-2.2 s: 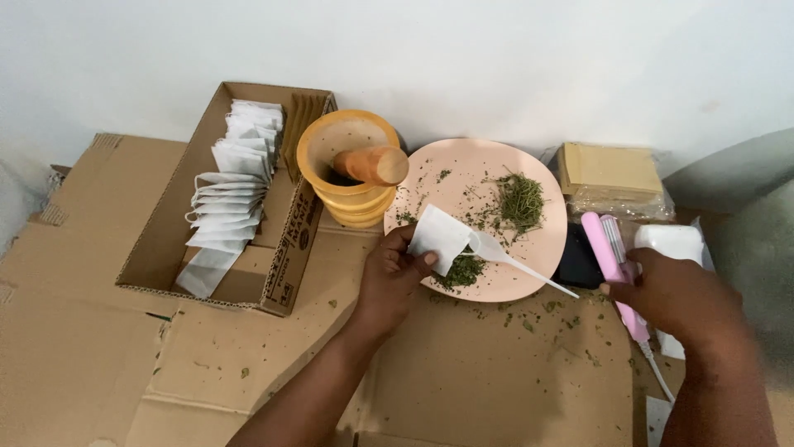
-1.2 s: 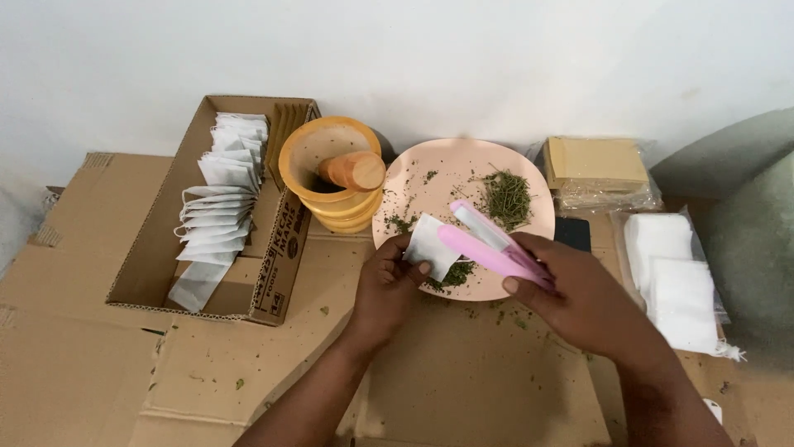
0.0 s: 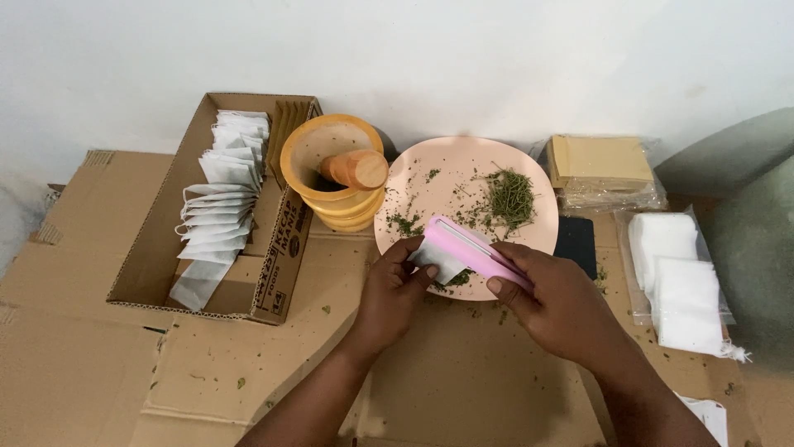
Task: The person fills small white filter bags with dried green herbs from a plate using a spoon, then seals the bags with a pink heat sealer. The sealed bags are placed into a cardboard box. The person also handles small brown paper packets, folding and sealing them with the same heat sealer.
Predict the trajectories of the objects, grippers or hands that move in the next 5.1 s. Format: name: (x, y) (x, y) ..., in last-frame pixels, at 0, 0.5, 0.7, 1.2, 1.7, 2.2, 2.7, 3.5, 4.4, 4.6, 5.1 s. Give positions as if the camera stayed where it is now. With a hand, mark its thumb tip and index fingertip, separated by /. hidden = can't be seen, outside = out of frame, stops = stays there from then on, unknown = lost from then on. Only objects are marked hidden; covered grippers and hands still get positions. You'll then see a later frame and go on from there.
pink heat sealer: (480, 255) (480, 254) (480, 254) (480, 254) (480, 254) (480, 253) (483, 253) (503, 237) (488, 248) stops
white filter bag with string: (439, 258) (440, 258) (440, 258) (441, 258) (441, 259) (442, 259) (445, 259) (469, 242) (454, 251) (452, 252) (450, 257)
left hand: (432, 267)/(430, 240) (432, 268)/(430, 242) (430, 269)/(429, 241) (431, 269)/(430, 242) (431, 270)/(430, 243) (433, 271)/(431, 243) (434, 272)/(435, 244) (402, 248)/(405, 236) (438, 262)/(430, 227) (445, 266)/(432, 229) (447, 268)/(444, 250)
right hand: (496, 273)/(491, 244) (497, 271)/(491, 245) (493, 274)/(491, 243) (496, 276)/(492, 247) (496, 271)/(492, 245) (496, 273)/(493, 243) (501, 271)/(496, 244) (519, 258)/(521, 230) (507, 268)/(504, 241) stops

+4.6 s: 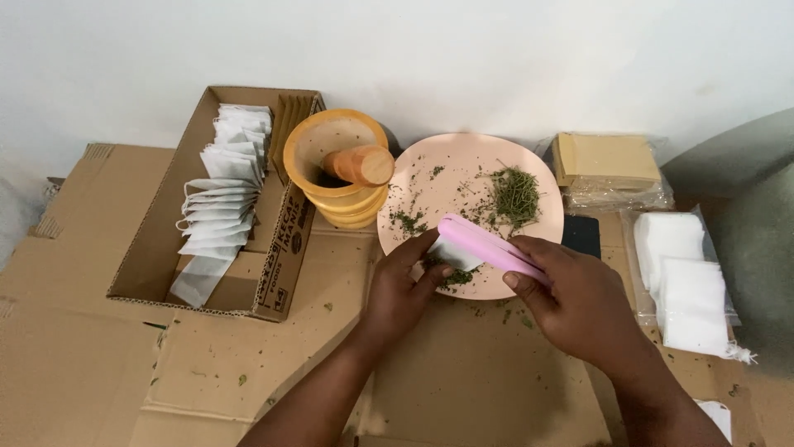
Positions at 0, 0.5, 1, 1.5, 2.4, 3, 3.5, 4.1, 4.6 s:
pink heat sealer: (494, 248) (495, 248) (495, 249) (495, 249) (494, 252) (620, 226) (629, 271) (619, 274) (621, 274)
white filter bag with string: (457, 252) (455, 257) (455, 257) (455, 257) (453, 260) (440, 246) (430, 243) (426, 244) (456, 268)
left hand: (449, 266)/(437, 228) (452, 268)/(449, 250) (447, 267)/(444, 253) (448, 268)/(446, 255) (446, 267)/(443, 253) (429, 264)/(427, 248) (417, 263)/(416, 249) (414, 262)/(411, 251) (441, 281)/(438, 271)
right hand: (514, 271)/(510, 242) (513, 271)/(509, 240) (515, 269)/(509, 241) (514, 269)/(510, 242) (510, 274)/(506, 242) (621, 247)/(626, 235) (621, 275)/(646, 283) (616, 254)/(645, 251) (473, 279)/(472, 257)

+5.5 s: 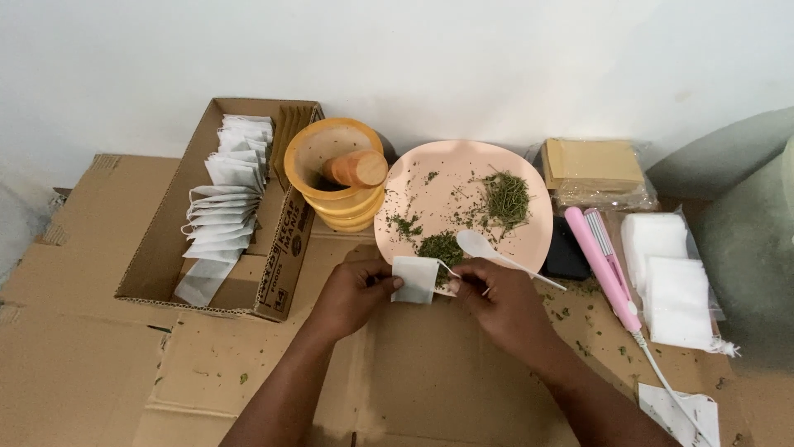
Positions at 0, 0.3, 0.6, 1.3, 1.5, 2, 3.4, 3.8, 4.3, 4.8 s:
brown paper packet: (593, 161) (593, 161) (593, 161) (598, 160) (591, 158) (544, 169) (485, 195) (493, 209) (478, 213) (476, 221)
left hand: (397, 276)/(403, 273) (396, 270)/(395, 271) (394, 269)/(395, 274) (391, 266)/(393, 273) (390, 266)/(391, 274) (392, 263)/(390, 275) (437, 213)/(436, 203) (443, 216)/(442, 204) (449, 220)/(440, 195) (449, 217)/(441, 188)
right hand: (456, 276)/(452, 269) (508, 247)/(502, 237) (553, 213)/(558, 200) (543, 181)/(567, 167) (546, 183)/(559, 174) (525, 170)/(529, 169) (516, 231)/(514, 198) (523, 204)/(553, 173) (514, 209)/(523, 193) (510, 215)/(528, 191)

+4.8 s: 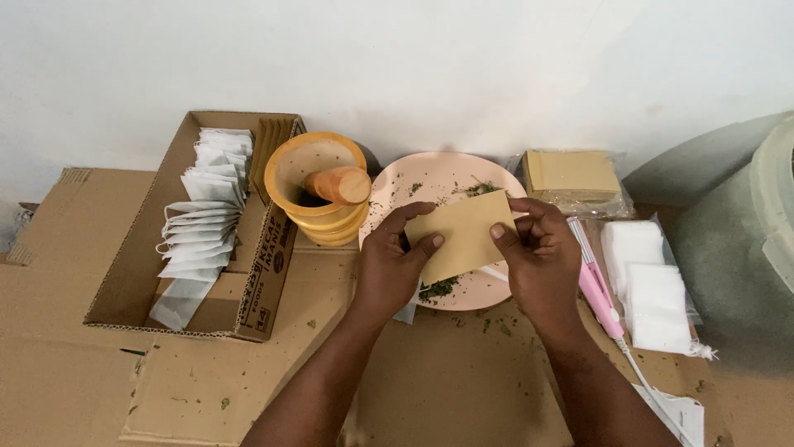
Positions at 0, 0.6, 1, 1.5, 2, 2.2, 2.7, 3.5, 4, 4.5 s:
left hand: (435, 232)/(427, 203) (429, 235)/(420, 209) (431, 236)/(424, 210) (419, 234)/(419, 210) stops
right hand: (496, 229)/(513, 205) (496, 229)/(510, 204) (495, 227)/(507, 207) (513, 224)/(512, 211) (517, 236)/(510, 220) (519, 238)/(510, 224) (519, 238)/(511, 221) (506, 233)/(516, 208) (517, 233)/(508, 221) (522, 236)/(510, 226)

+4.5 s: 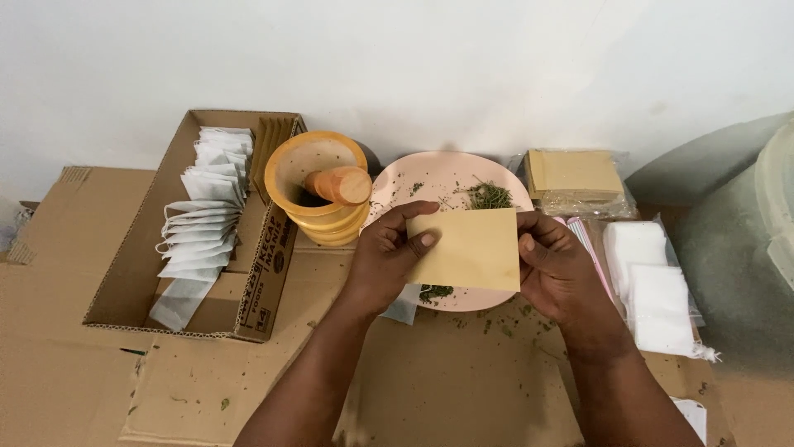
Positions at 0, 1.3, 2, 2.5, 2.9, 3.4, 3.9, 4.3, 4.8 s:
right hand: (523, 237)/(511, 226) (521, 240)/(510, 229) (522, 242)/(509, 231) (523, 238)/(511, 225) (518, 243)/(510, 230) (507, 236)/(514, 215) (508, 234)/(510, 226) (502, 239)/(504, 225) (495, 242)/(498, 233)

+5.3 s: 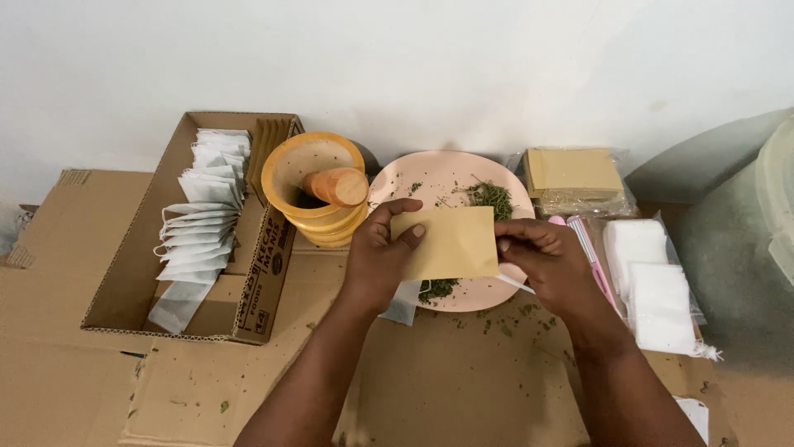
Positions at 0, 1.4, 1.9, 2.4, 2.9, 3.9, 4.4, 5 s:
brown paper packet: (444, 243) (451, 248) (468, 228) (461, 227) stops
left hand: (414, 228)/(413, 207) (426, 238)/(429, 222) (440, 241)/(443, 227) (425, 230)/(434, 221) (425, 229)/(436, 222) (434, 237)/(436, 229) (434, 233)/(439, 224) (431, 232)/(434, 222)
right hand: (501, 246)/(492, 229) (480, 247)/(477, 245) (502, 231)/(527, 238) (486, 237)/(503, 235) (486, 245)/(504, 250) (487, 247)/(488, 236) (477, 258)/(473, 232) (476, 256)/(469, 232)

